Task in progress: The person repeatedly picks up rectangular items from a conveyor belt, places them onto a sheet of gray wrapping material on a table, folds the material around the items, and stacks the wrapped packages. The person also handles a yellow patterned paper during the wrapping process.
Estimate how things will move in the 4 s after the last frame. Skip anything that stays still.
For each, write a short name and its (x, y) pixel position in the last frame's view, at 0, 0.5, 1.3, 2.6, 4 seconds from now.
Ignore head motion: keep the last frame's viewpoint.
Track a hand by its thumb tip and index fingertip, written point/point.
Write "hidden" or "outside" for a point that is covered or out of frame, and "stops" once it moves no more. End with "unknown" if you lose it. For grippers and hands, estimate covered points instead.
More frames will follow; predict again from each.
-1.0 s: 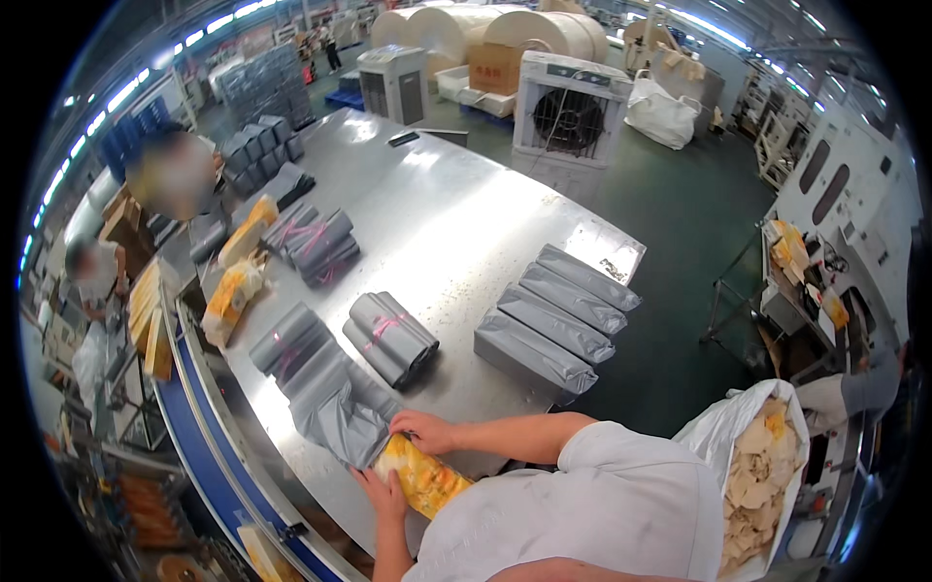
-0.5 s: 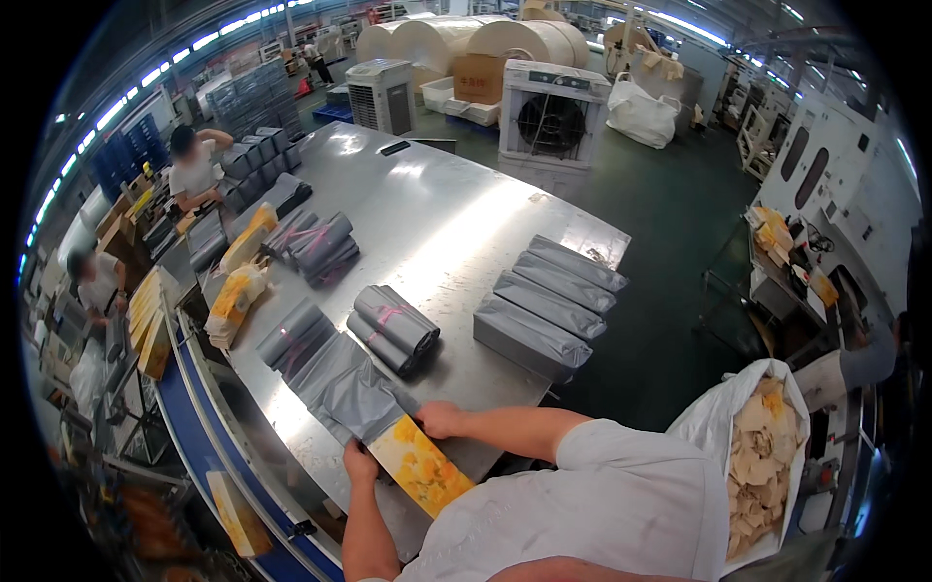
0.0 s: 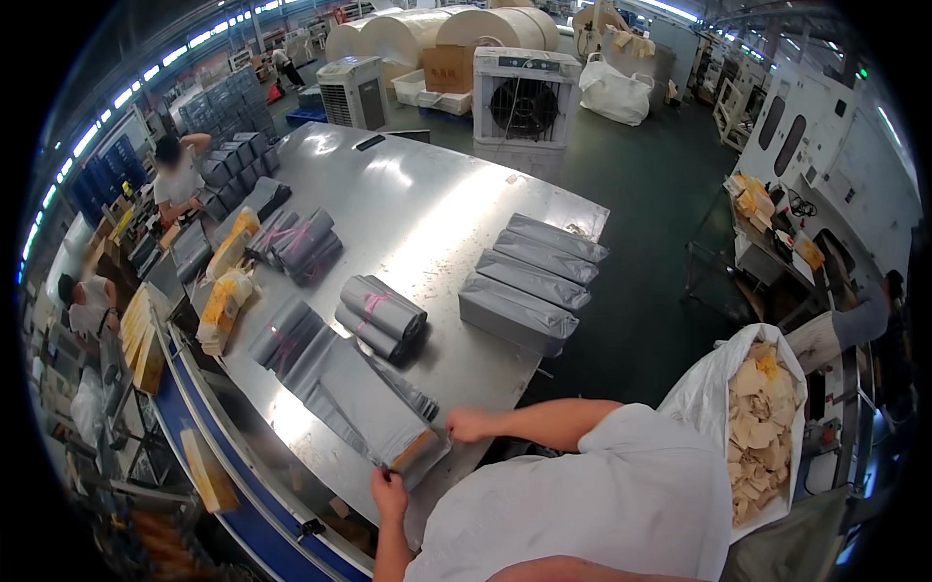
gray plastic mailer bag: (371, 407) (360, 406) (372, 408) (371, 411) (508, 345)
left hand: (400, 478)/(394, 478) (412, 482)/(415, 487) (417, 480)/(416, 482) (418, 475)/(416, 473) (479, 452)/(478, 444)
right hand: (456, 447)/(458, 446) (420, 486)/(411, 481) (429, 489)/(427, 484) (447, 412)/(447, 413) (491, 420)/(483, 393)

